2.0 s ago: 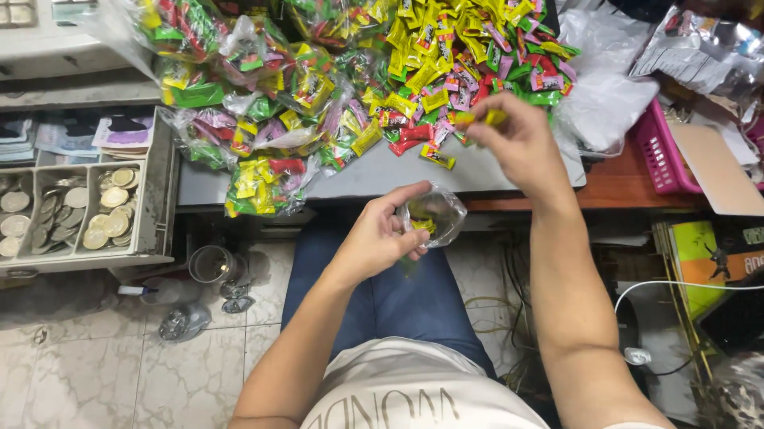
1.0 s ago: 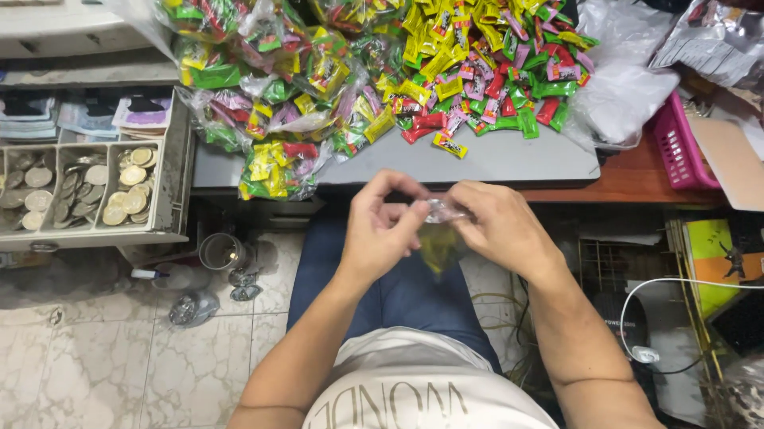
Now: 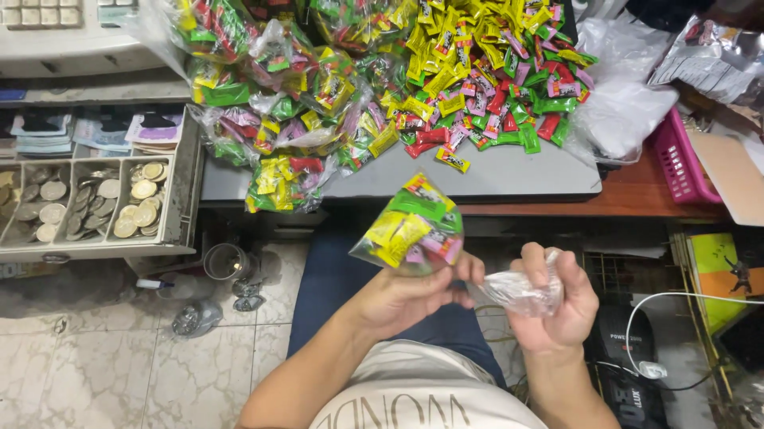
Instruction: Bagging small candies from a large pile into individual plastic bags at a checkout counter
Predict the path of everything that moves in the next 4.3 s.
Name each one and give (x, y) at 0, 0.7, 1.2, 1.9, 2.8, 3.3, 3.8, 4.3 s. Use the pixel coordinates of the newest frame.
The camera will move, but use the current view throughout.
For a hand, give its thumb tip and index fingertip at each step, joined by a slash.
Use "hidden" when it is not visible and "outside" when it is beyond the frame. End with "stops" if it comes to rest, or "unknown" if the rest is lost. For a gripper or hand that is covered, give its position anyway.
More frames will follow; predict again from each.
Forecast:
clear plastic bag of candies: (418, 232) (448, 243) (457, 280) (456, 260) (465, 265) (422, 178) (328, 0) outside
left hand: (452, 272)/(464, 276) (442, 252)/(443, 258) (455, 249)/(472, 240) (447, 254)/(445, 249) (460, 264)/(459, 263) (405, 154)/(404, 133) (356, 113)/(332, 75) (433, 127)/(434, 112)
right hand: (569, 255)/(551, 279) (457, 270)/(456, 266) (467, 252)/(491, 234) (457, 259)/(484, 251) (482, 239)/(473, 238) (408, 201)/(414, 177) (312, 55)/outside (480, 121)/(483, 107)

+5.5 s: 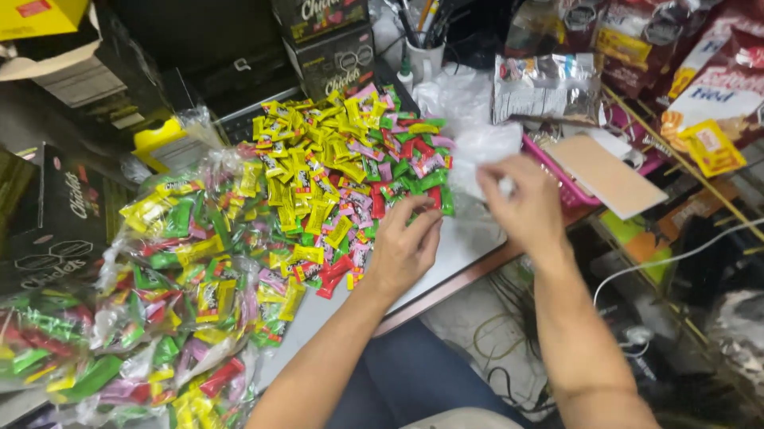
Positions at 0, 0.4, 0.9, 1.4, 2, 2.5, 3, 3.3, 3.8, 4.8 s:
clear plastic bag: hidden (444, 99) (462, 74) (368, 170) (399, 198) (412, 232) (385, 233) (389, 223) (381, 231) (357, 207)
left hand: (435, 218)/(440, 217) (423, 211)/(422, 206) (419, 211)/(418, 205) (393, 210)/(369, 208) (361, 216)/(384, 232) (387, 236)/(402, 225) (394, 245)/(401, 201) (383, 243)/(392, 197) (386, 243)/(396, 196) (354, 223)/(346, 169)
right hand: (477, 179)/(478, 175) (428, 88)/(456, 60) (469, 36)/(469, 27) (384, 141)/(382, 130) (424, 216)/(426, 164) (451, 217)/(429, 212) (394, 231)/(382, 220) (436, 213)/(436, 203) (396, 222)/(389, 231) (399, 204)/(395, 204)

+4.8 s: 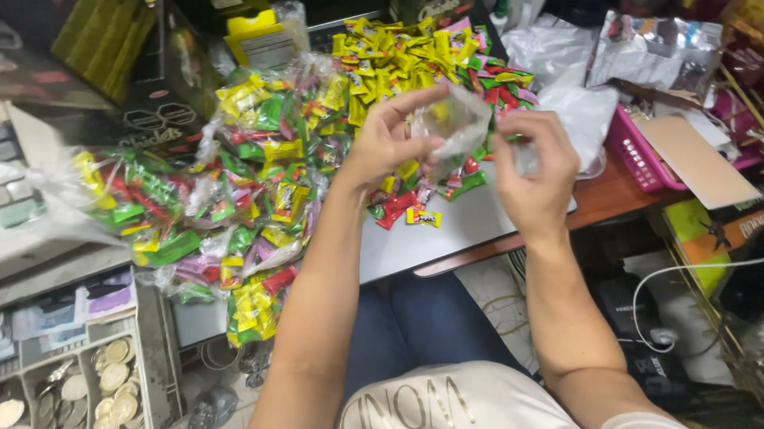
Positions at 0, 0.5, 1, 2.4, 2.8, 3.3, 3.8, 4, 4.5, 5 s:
clear plastic bag: (451, 129) (419, 99) (423, 111) (432, 149) (442, 161) (433, 153) (437, 159) (436, 157) (439, 174) (437, 172)
yellow wrapped candy: hidden (440, 153) (415, 106) hidden hidden hidden hidden hidden hidden hidden
yellow wrapped candy: hidden hidden hidden hidden (429, 66) (423, 117) hidden hidden hidden hidden
yellow wrapped candies: hidden hidden hidden hidden hidden hidden hidden hidden (421, 84) (457, 119)
left hand: (441, 147)/(445, 89) (409, 117)/(405, 58) (416, 128)/(415, 71) (427, 149)/(437, 101) (433, 158)/(450, 120) (422, 146)/(431, 115) (423, 154)/(443, 121) (422, 153)/(437, 121) (426, 175)/(450, 134) (426, 169)/(443, 121)
right hand: (496, 133)/(498, 131) (435, 165)/(438, 141) (445, 162)/(453, 160) (450, 109)/(453, 79) (443, 65)/(423, 61) (436, 80)/(430, 56) (445, 79)/(438, 63) (435, 98)/(437, 76) (416, 94)/(422, 83) (454, 131)/(443, 115)

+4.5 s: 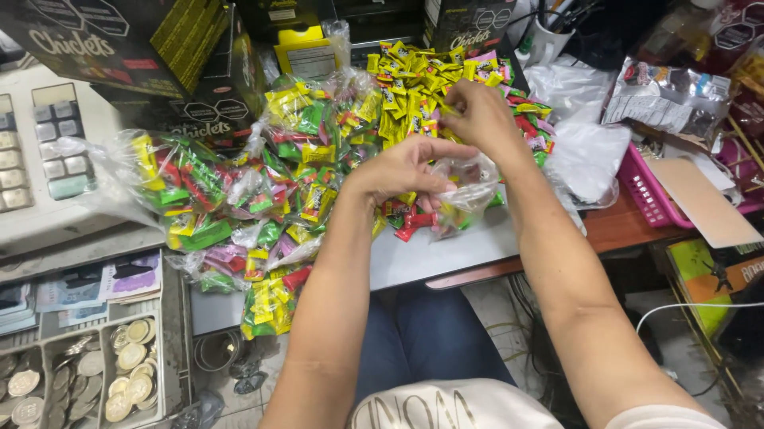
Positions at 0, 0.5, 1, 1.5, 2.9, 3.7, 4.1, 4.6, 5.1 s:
clear plastic bag: (463, 191) (462, 188) (461, 186) (463, 187) (464, 185) (464, 188) (463, 190) (429, 138) (442, 155)
yellow wrapped candies: (449, 107) (486, 141) hidden hidden hidden hidden hidden hidden hidden
green wrapped candy: hidden hidden hidden hidden hidden (510, 151) (464, 168) hidden hidden
red wrapped candy: hidden hidden hidden hidden hidden hidden hidden (410, 211) (443, 245)
left hand: (452, 190)/(476, 155) (452, 184)/(471, 142) (453, 186)/(472, 148) (448, 188)/(475, 152) (457, 187)/(472, 147) (458, 190)/(473, 147) (458, 184)/(477, 140) (416, 143)/(438, 82) (429, 161)/(464, 100)
right hand: (444, 116)/(450, 106) (483, 151)/(473, 136) (483, 116)/(484, 95) (489, 113)/(489, 107) (509, 146)/(506, 131) (519, 158)/(515, 148) (498, 159)/(467, 151) (427, 244)/(413, 217) (447, 281)/(443, 250)

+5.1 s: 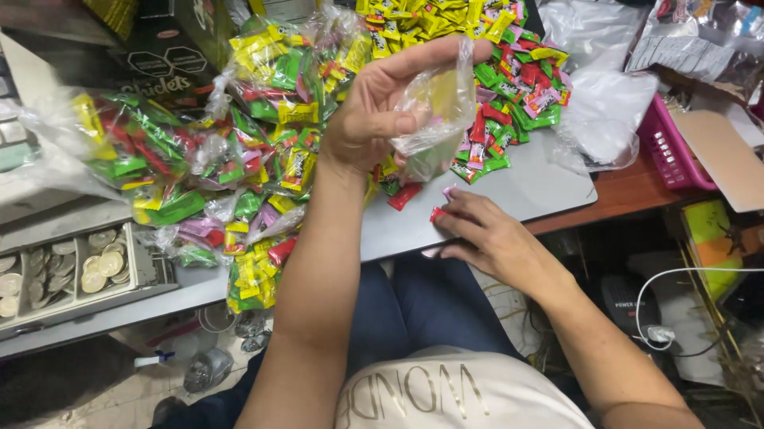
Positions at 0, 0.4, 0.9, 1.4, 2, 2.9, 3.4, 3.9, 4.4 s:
clear plastic bag: (434, 117) (469, 142) (464, 166) (450, 122) (465, 158) (452, 155) (451, 143) (450, 157) (450, 153)
red wrapped candy: (438, 216) (503, 214) (474, 144) hidden hidden hidden hidden hidden hidden
red wrapped candy: (405, 195) (405, 195) (405, 195) (405, 195) (470, 238) (463, 132) hidden hidden hidden
red wrapped candy: hidden hidden hidden hidden hidden hidden (533, 73) (484, 57) (477, 70)
left hand: (419, 125)/(461, 48) (448, 154)/(501, 89) (468, 170)/(503, 109) (443, 130)/(477, 56) (456, 178)/(504, 105) (457, 143)/(484, 88) (454, 107)/(469, 74) (456, 123)/(467, 79) (452, 126)/(468, 73)
right hand: (443, 255)/(438, 222) (528, 222)/(513, 213) (498, 142)/(485, 134) (411, 266)/(402, 234) (484, 243)/(462, 242) (492, 124)/(496, 118) (521, 81)/(536, 64) (473, 74)/(490, 38) (474, 81)/(482, 58)

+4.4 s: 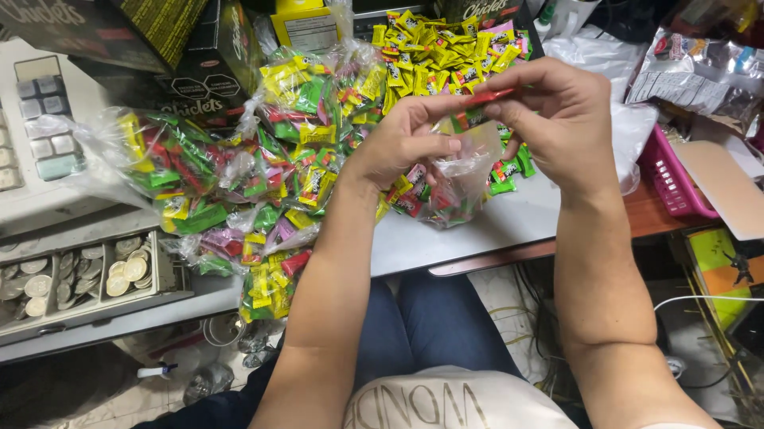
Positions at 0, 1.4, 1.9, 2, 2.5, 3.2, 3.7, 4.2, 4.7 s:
green wrapped candy: hidden (532, 90) (457, 127) (456, 133) (464, 150) (470, 151) (467, 148) (468, 149) hidden
red wrapped candy: hidden hidden hidden hidden hidden hidden (535, 77) (556, 67) (553, 64)
left hand: (463, 148)/(478, 100) (469, 148)/(491, 111) (456, 143)/(472, 105) (455, 144)/(471, 102) (464, 143)/(486, 107) (471, 151)/(495, 109) stops
right hand: (484, 107)/(492, 87) (533, 103)/(540, 89) (496, 44)/(506, 35) unknown

